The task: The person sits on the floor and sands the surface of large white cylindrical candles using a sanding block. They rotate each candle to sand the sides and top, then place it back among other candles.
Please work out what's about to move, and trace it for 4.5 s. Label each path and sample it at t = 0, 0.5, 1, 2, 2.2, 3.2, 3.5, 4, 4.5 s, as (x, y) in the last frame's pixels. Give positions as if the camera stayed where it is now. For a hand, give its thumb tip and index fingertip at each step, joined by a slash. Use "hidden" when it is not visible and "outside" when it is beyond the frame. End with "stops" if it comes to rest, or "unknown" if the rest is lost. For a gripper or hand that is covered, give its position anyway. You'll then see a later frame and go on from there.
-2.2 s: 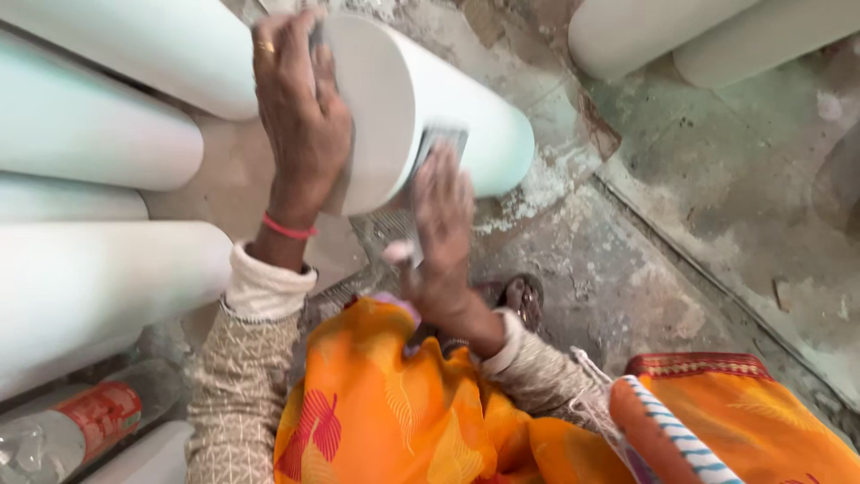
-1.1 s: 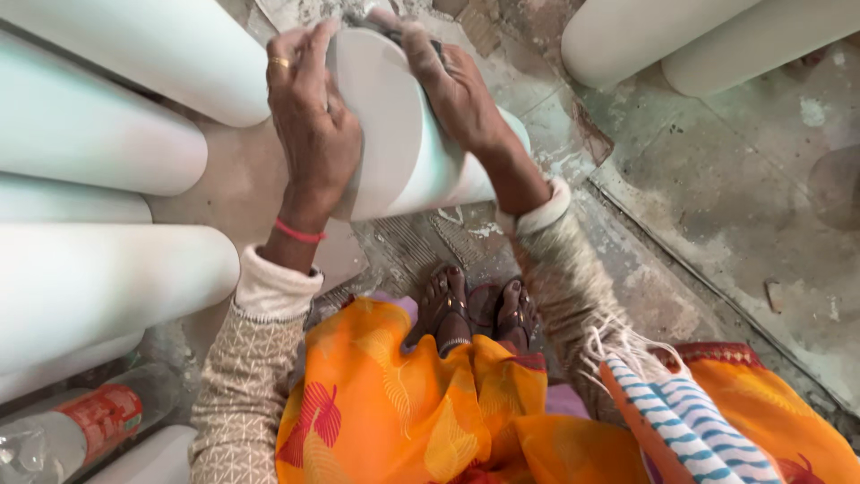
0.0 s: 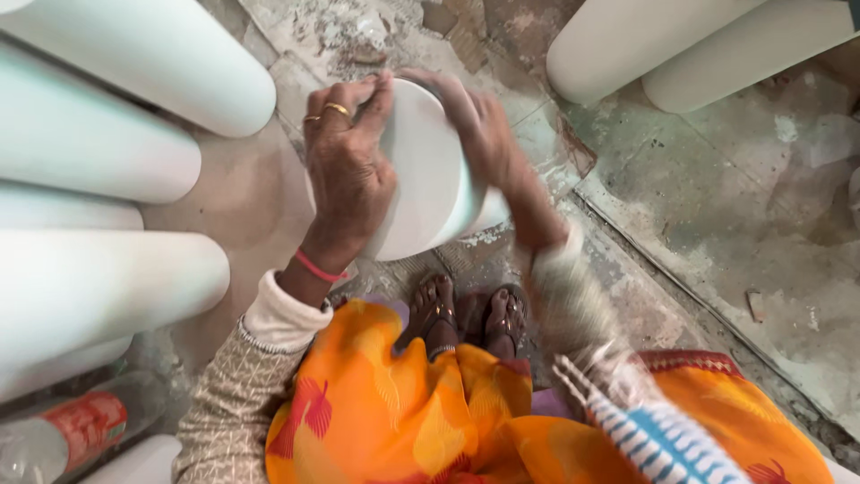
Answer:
large white cylindrical candle: (414, 168) (421, 152) (430, 156) (435, 139) (396, 144) (416, 181) (396, 200) (410, 217) (419, 213)
folded gray sandpaper: (450, 101) (478, 154) (484, 104) (501, 133) (514, 162) (368, 110) (509, 167) (495, 177) (397, 134)
left hand: (362, 131)/(387, 64) (375, 112)/(402, 54) (393, 109)/(418, 58) (409, 88)/(433, 42) (325, 103)/(338, 60) (293, 153)/(318, 108) (291, 170)/(322, 121) (297, 183)/(329, 147) (314, 174)/(347, 138)
right hand: (440, 99)/(417, 76) (469, 231)/(485, 149) (493, 123)/(477, 80) (474, 208)/(502, 141) (509, 152)/(515, 123) (392, 191)/(404, 156) (501, 152)/(489, 144) (499, 169)/(484, 157) (420, 196)/(419, 160)

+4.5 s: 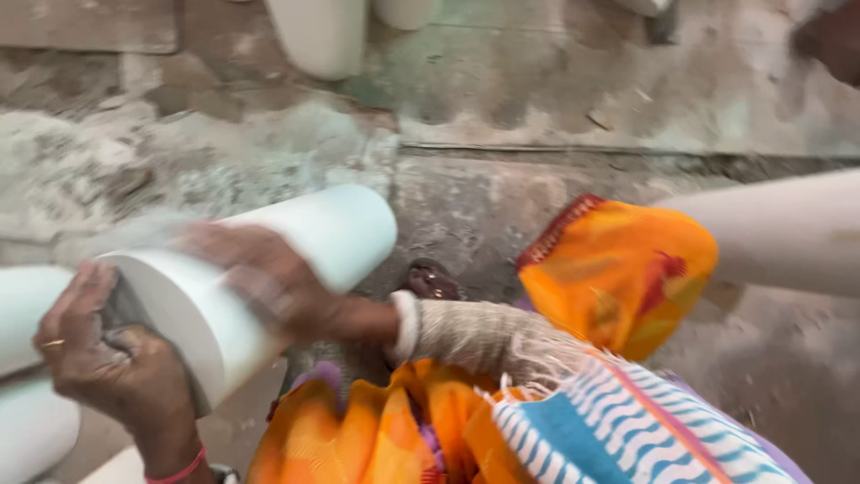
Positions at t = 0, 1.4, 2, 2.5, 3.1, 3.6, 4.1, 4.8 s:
large white cylindrical candle: (255, 282) (261, 205) (264, 210) (248, 214) (247, 232) (255, 213) (250, 174) (244, 234)
folded gray sandpaper: (168, 239) hidden (244, 126) (209, 156) hidden hidden hidden (257, 159)
left hand: (119, 337)/(116, 283) (215, 157)/(113, 123) (212, 160)/(108, 142) (174, 163)/(88, 144) (178, 184)/(112, 155) (181, 171)/(137, 138) (175, 127)/(136, 100) (235, 175)/(135, 115)
right hand: (241, 269)/(215, 241) (227, 145)/(221, 131) (273, 160)/(254, 92) (230, 211)/(193, 128) (195, 115)/(180, 139) (209, 110)/(182, 114) (240, 235)/(255, 135) (296, 210)/(265, 136)

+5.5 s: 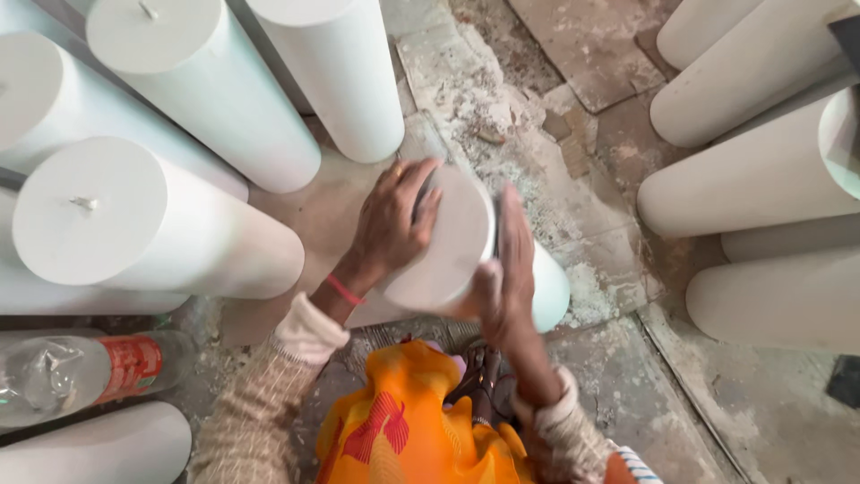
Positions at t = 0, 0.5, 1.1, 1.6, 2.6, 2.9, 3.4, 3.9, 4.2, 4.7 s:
large white cylindrical candle: (464, 253) (484, 264) (509, 228) (455, 230) (462, 221) (479, 214) (483, 216) (474, 206) (468, 219) (447, 219)
folded gray sandpaper: (494, 229) (532, 207) (574, 184) (485, 221) (513, 282) (504, 205) (507, 219) (481, 216) (512, 303) (501, 316)
left hand: (435, 191)/(435, 157) (464, 202)/(458, 164) (501, 153)/(493, 138) (399, 147)/(401, 132) (439, 133)/(440, 113) (487, 138)/(493, 114) (499, 141)/(505, 112) (498, 145)/(496, 112) (489, 149)/(492, 115) (445, 142)/(442, 114)
right hand: (481, 254)/(494, 192) (515, 189)/(487, 196) (563, 230)/(583, 173) (454, 269)/(486, 228) (493, 304)/(489, 276) (495, 268)/(494, 244) (493, 279)/(495, 254) (477, 281)/(476, 256) (493, 322)/(490, 294) (485, 344)/(479, 315)

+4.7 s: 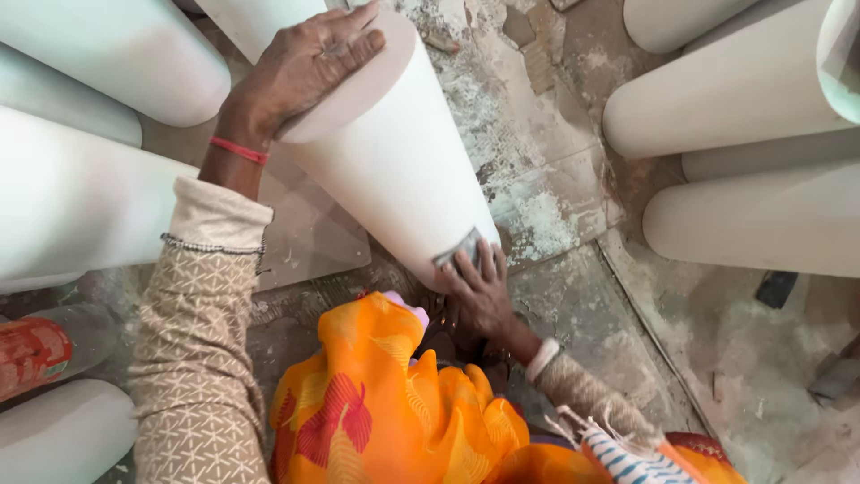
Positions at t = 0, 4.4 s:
large white cylindrical candle: (392, 151) (410, 217)
folded gray sandpaper: (460, 253) (417, 154)
left hand: (380, 49)/(376, 8) (331, 185)/(320, 119)
right hand: (443, 282)/(436, 254) (428, 189)/(430, 153)

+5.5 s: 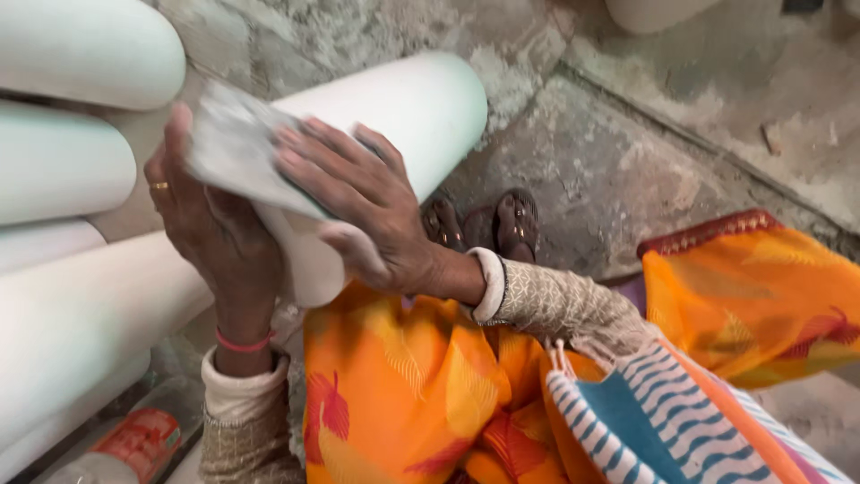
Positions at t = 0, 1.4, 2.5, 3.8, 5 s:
large white cylindrical candle: (360, 145) (351, 193) (410, 51) (407, 78) (385, 138)
folded gray sandpaper: (253, 151) hidden hidden outside (426, 10)
left hand: (210, 187)/(171, 138) (198, 234)/(197, 218) (356, 129)/(350, 104) (300, 71)/outside (423, 192)/(363, 66)
right hand: (347, 215)/(316, 159) (450, 84)/(424, 95) outside outside (442, 114)/(428, 49)

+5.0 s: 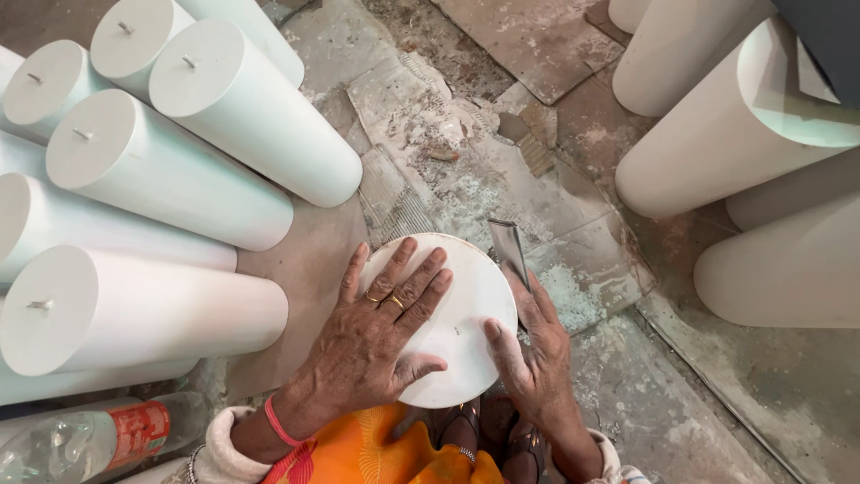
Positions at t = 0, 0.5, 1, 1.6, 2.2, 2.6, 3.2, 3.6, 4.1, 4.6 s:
large white cylindrical candle: (438, 320) (439, 319) (438, 316) (440, 316) (440, 315) (445, 311) (452, 313) stops
folded gray sandpaper: (508, 253) (508, 252) (507, 251) (508, 252) (508, 250) (514, 247) (521, 247) stops
left hand: (447, 370)/(445, 272) (448, 370)/(451, 273) (449, 366)/(449, 269) (452, 368)/(454, 270) (452, 364)/(452, 267) (458, 362)/(458, 265) (467, 362)/(466, 266) stops
right hand: (489, 322)/(502, 274) (495, 321)/(504, 273) (493, 319)/(501, 273) (497, 316)/(506, 272) (499, 313)/(505, 269) (505, 311)/(511, 268) (514, 311)/(521, 267) (515, 306)/(521, 263) stops

